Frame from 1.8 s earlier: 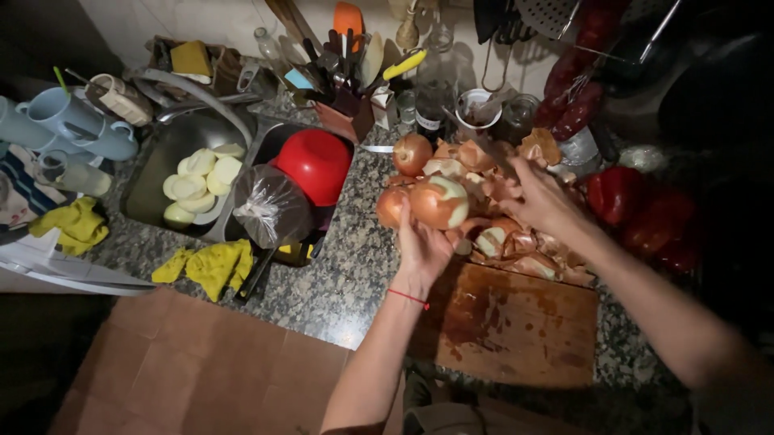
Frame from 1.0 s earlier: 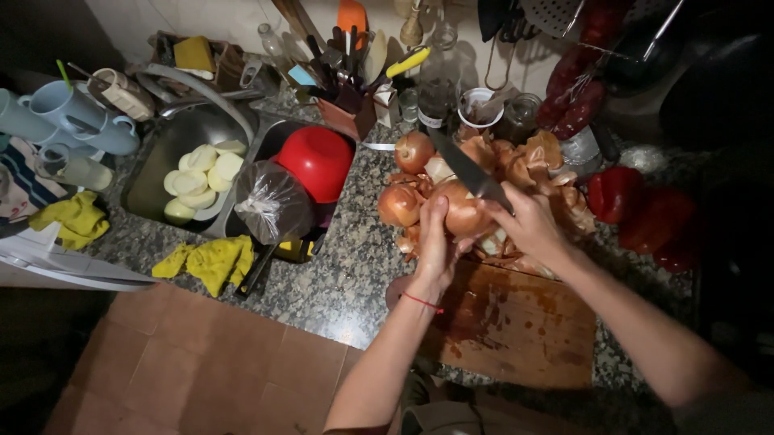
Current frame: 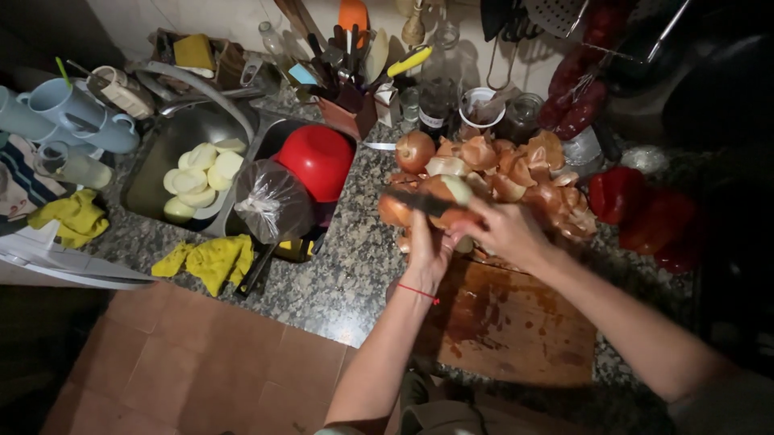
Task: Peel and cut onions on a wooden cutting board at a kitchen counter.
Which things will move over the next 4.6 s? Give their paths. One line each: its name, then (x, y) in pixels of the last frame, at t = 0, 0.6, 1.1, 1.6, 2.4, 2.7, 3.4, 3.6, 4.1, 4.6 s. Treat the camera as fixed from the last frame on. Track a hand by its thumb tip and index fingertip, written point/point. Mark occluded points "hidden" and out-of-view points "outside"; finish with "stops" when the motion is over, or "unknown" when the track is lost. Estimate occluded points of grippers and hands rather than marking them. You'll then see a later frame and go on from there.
large onion: (445, 199) (422, 196) (446, 206) (451, 205) (515, 215) (505, 223) (457, 233) (461, 235) (456, 231) (453, 233)
kitchen knife: (435, 207) (498, 132) (497, 143) (508, 152) (519, 188) (529, 191) (472, 197) (456, 207) (463, 208) (461, 222)
left hand: (421, 193)/(447, 193) (389, 197)/(420, 188) (416, 200)/(441, 192) (423, 200)/(440, 191) (438, 167)/(435, 172) (478, 196)/(421, 159) (473, 266)/(439, 199) (475, 269)/(450, 201) stops
right hand: (462, 220)/(459, 188) (488, 188)/(514, 136) (494, 189)/(516, 151) (491, 204)/(511, 167) (552, 208)/(514, 206) (549, 212)/(525, 205) (508, 203)/(504, 211) (490, 215)/(493, 215) (480, 248)/(495, 222) (476, 245)/(483, 231)

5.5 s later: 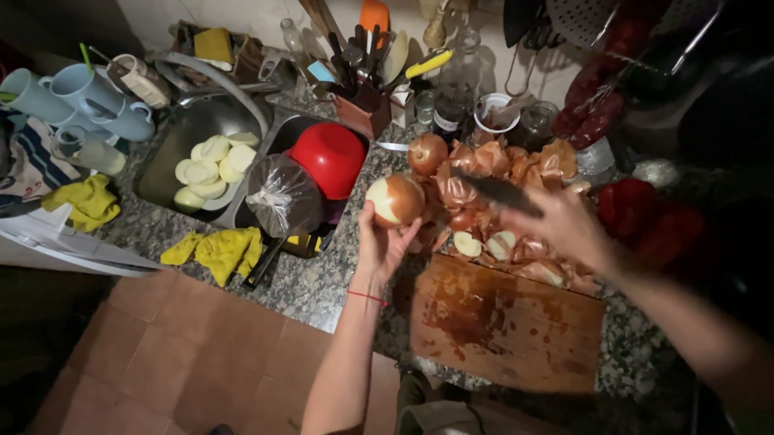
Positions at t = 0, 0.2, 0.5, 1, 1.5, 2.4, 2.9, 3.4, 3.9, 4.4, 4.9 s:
large onion: (394, 201) (409, 213) (431, 214) (446, 222) (446, 223) (435, 197) (443, 197) (431, 203) (460, 207) (463, 214) (435, 198)
kitchen knife: (501, 193) (484, 142) (487, 119) (444, 181) (442, 195) (477, 148) (447, 181) (494, 115) (457, 168) (452, 193) (491, 132)
left hand: (370, 201)/(393, 191) (378, 207)/(404, 195) (397, 203)/(430, 197) (417, 203)/(447, 200) (422, 200)/(438, 185) (398, 185)/(439, 187) (416, 186)/(444, 183) (414, 199)/(416, 191) (425, 192)/(454, 190) (441, 195)/(447, 183) (403, 190)/(439, 191)
right hand: (502, 231)/(502, 207) (495, 170)/(506, 160) (495, 168)/(511, 138) (463, 249)/(473, 190) (463, 236)/(472, 201) (474, 214)/(495, 151) (477, 212)/(474, 205) (505, 163)/(510, 154) (472, 227)/(477, 171) (475, 233)/(491, 202) (508, 170)/(518, 156)

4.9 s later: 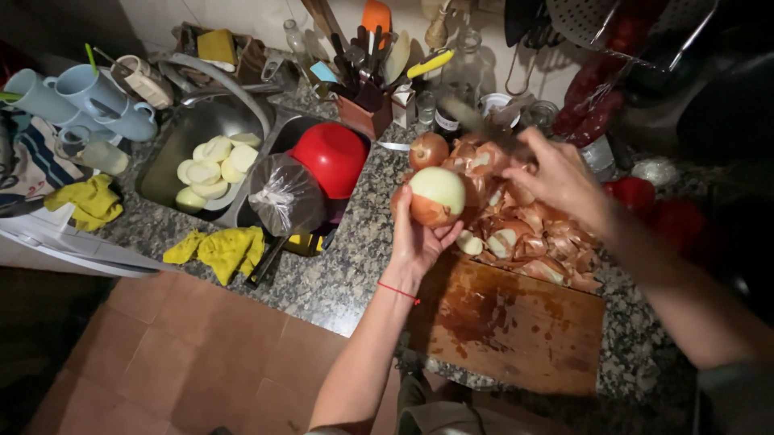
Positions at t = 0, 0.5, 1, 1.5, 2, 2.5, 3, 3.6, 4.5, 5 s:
large onion: (435, 197) (443, 202) (450, 205) (445, 197) (426, 205) (441, 210) (458, 221) (453, 227) (422, 201) (441, 203)
kitchen knife: (490, 132) (455, 161) (457, 176) (457, 212) (528, 124) (473, 159) (460, 181) (457, 200) (495, 254) (509, 135)
left hand: (404, 189)/(440, 190) (428, 203)/(444, 193) (458, 223)/(433, 174) (470, 229)/(436, 173) (442, 237)/(411, 174) (447, 243)/(441, 194) (465, 264)/(450, 180) (461, 267)/(451, 186) (386, 195)/(423, 183) (413, 190)/(445, 183)
right hand: (507, 169)/(517, 155) (482, 192)/(482, 179) (475, 207)/(472, 191) (483, 235)/(474, 226) (538, 169)/(547, 152) (508, 179)/(501, 179) (480, 244)/(488, 186) (479, 232)/(484, 215) (519, 266)/(515, 254) (509, 172)/(517, 148)

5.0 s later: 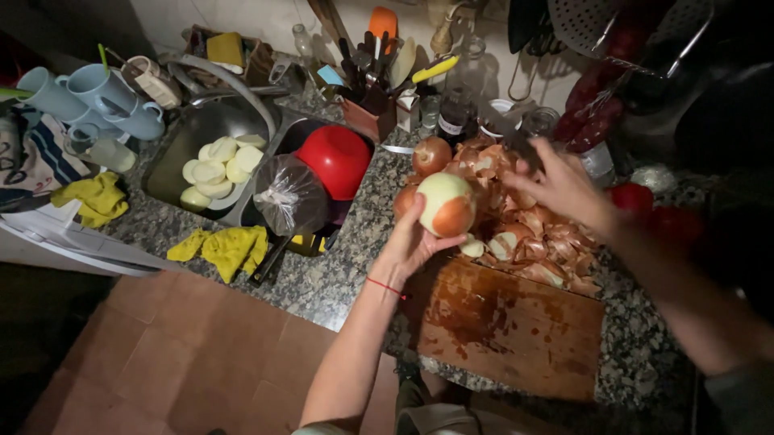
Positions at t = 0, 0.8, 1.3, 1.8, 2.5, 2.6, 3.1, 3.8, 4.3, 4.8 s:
large onion: (445, 204) (464, 210) (459, 221) (462, 220) (453, 212) (457, 214) (468, 223) (469, 226) (465, 219) (432, 197)
kitchen knife: (513, 139) (508, 166) (478, 177) (482, 179) (523, 137) (500, 145) (451, 196) (457, 202) (456, 212) (470, 218)
left hand: (418, 191)/(449, 185) (468, 244)/(448, 183) (453, 247)/(452, 180) (451, 231)/(458, 190) (423, 198)/(454, 202) (429, 195)/(458, 200) (450, 191)/(463, 194) (455, 192)/(468, 197) (453, 185)/(473, 196) (395, 180)/(435, 184)
right hand: (512, 175)/(520, 152) (494, 219)/(497, 185) (494, 225)/(495, 200) (501, 211)/(496, 197) (510, 188)/(529, 144) (498, 195)/(515, 166) (487, 241)/(498, 204) (489, 242)/(503, 205) (487, 223)/(498, 205) (488, 234)/(490, 221)

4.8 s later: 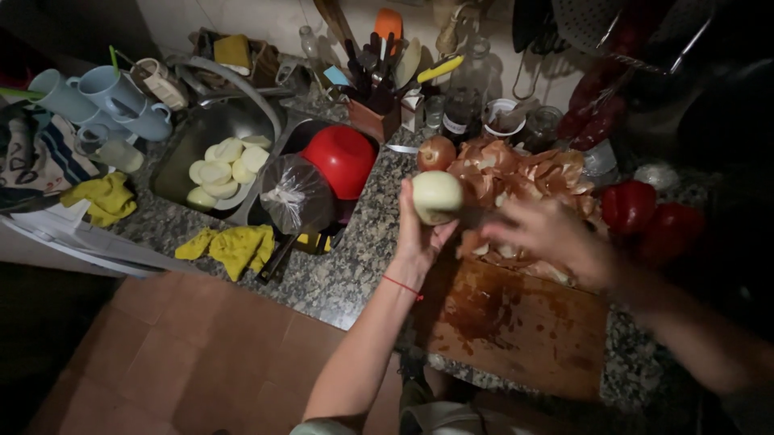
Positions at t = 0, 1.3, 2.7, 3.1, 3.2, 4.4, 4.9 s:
large onion: (437, 197) (476, 355) (484, 349) (484, 348) (484, 348) stops
kitchen knife: (474, 217) (500, 337) (482, 331) (486, 328) (487, 328) (496, 330) (495, 328)
left hand: (400, 180)/(439, 184) (502, 365)/(449, 348) (508, 367)/(456, 335) (506, 369)/(459, 335) (507, 369)/(460, 335) (507, 365)/(463, 333) (492, 354)/(459, 328)
right hand: (492, 233)/(494, 221) (553, 367)/(558, 355) (528, 360)/(535, 347) (535, 358)/(535, 342) (533, 357)/(531, 340) (541, 358)/(543, 341) (539, 360)/(550, 351)

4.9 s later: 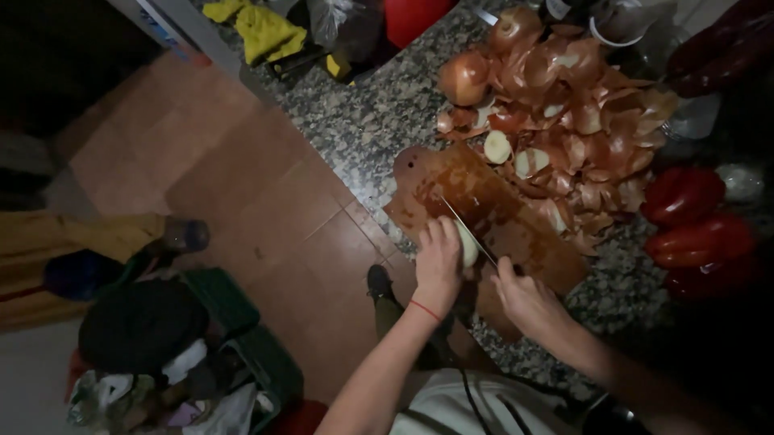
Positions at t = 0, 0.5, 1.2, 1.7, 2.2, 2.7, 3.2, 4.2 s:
large onion: (457, 244) (457, 244) (456, 240) (460, 238) (461, 241) (435, 252) (477, 236) (469, 234)
kitchen knife: (473, 237) (474, 236) (475, 238) (486, 252) (484, 258) (531, 227) (491, 237) (479, 238)
onion end slice: hidden hidden hidden hidden (481, 226) (514, 191) (509, 200) (509, 200)
left hand: (456, 259)/(440, 218) (466, 271)/(445, 220) (464, 266)/(447, 217) (468, 259)/(451, 215) (470, 264)/(451, 214) (450, 287)/(419, 227) (491, 263)/(460, 210) (477, 263)/(451, 222)
right hand: (495, 282)/(510, 281) (495, 278)/(502, 270) (494, 284)/(502, 270) (499, 286)/(507, 271) (493, 288)/(503, 277) (537, 268)/(547, 266) (523, 285)/(526, 269) (496, 283)/(512, 277)

